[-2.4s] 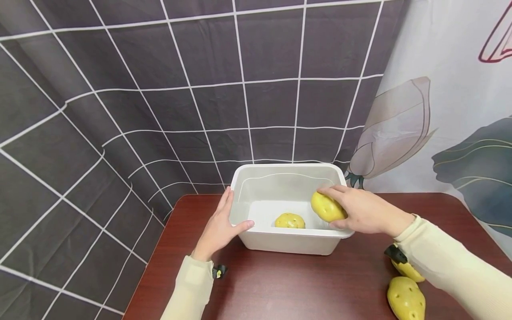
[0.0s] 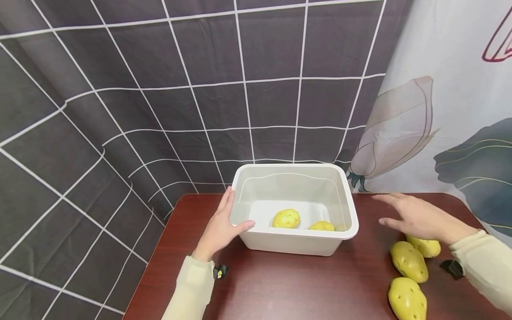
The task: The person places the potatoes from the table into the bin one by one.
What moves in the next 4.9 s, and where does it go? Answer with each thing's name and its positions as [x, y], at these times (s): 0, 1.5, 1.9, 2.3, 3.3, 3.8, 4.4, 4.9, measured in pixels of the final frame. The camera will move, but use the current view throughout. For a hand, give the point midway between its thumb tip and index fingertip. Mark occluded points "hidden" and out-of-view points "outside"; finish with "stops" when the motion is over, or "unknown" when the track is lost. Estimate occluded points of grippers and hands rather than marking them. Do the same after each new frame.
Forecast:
yellow potato: [425, 245] [425, 245] [425, 245] [417, 238] [416, 240] [416, 240] [418, 237] [418, 235]
right hand: [380, 210] [422, 229] [420, 235] [417, 239] [422, 245] [421, 244] [422, 242] [424, 239]

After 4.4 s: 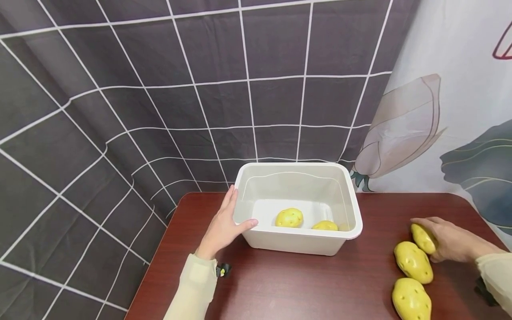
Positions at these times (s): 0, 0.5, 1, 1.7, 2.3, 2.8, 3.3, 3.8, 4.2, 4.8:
yellow potato: [423, 238] [424, 236] [426, 235] [423, 233] [421, 231] [420, 230] [418, 228] [416, 225] [414, 222] [410, 220]
right hand: [427, 243] [429, 240] [431, 239] [426, 238] [424, 236] [422, 234] [418, 231] [416, 228] [414, 226] [409, 224]

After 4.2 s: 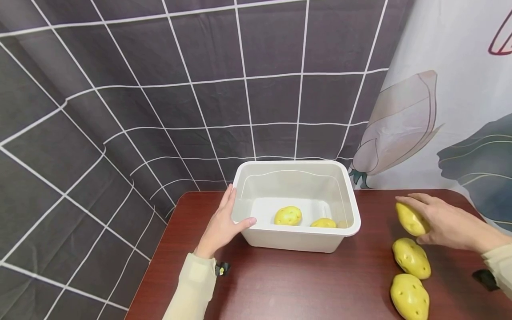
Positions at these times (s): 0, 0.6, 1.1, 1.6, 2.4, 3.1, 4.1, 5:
yellow potato: [411, 219] [408, 217] [404, 214] [402, 213] [398, 209] [392, 207] [381, 203] [369, 200]
right hand: [412, 222] [407, 221] [404, 217] [402, 215] [397, 213] [391, 210] [379, 205] [368, 201]

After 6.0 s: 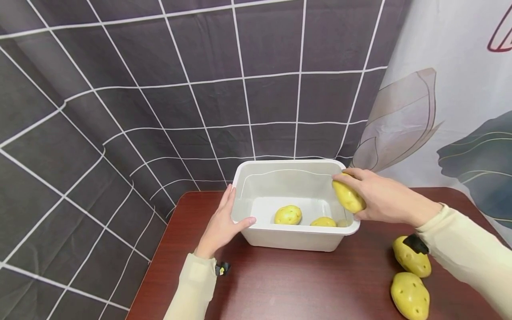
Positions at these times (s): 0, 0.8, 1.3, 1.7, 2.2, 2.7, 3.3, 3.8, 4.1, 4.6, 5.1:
yellow potato: [349, 196] [337, 198] [334, 201] [333, 203] [314, 212] stops
right hand: [348, 195] [335, 200] [330, 203] [331, 204] [338, 200] [354, 197] [369, 204] [380, 212] [384, 217] [391, 228] [397, 237]

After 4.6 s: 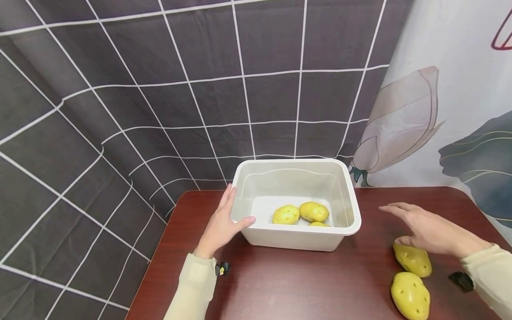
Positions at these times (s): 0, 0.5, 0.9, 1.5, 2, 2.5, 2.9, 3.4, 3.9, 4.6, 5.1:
right hand: [392, 228] [398, 237] [401, 243] [407, 250] [409, 259] [410, 261] [411, 261] [409, 262] [407, 261] [414, 258] [414, 255]

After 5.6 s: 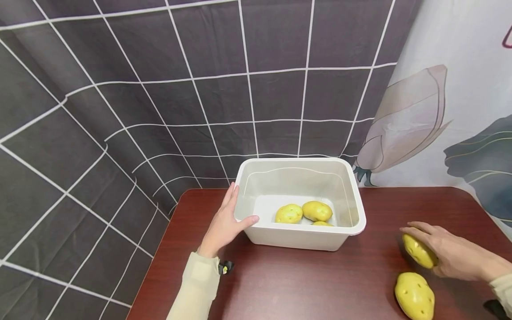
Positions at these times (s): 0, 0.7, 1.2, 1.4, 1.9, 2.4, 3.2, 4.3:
yellow potato: [419, 250] [419, 247] [419, 245] [418, 243] [418, 241] [417, 237] [415, 232] [410, 225]
right hand: [417, 253] [418, 251] [418, 247] [418, 246] [419, 242] [419, 239] [415, 234] [411, 227]

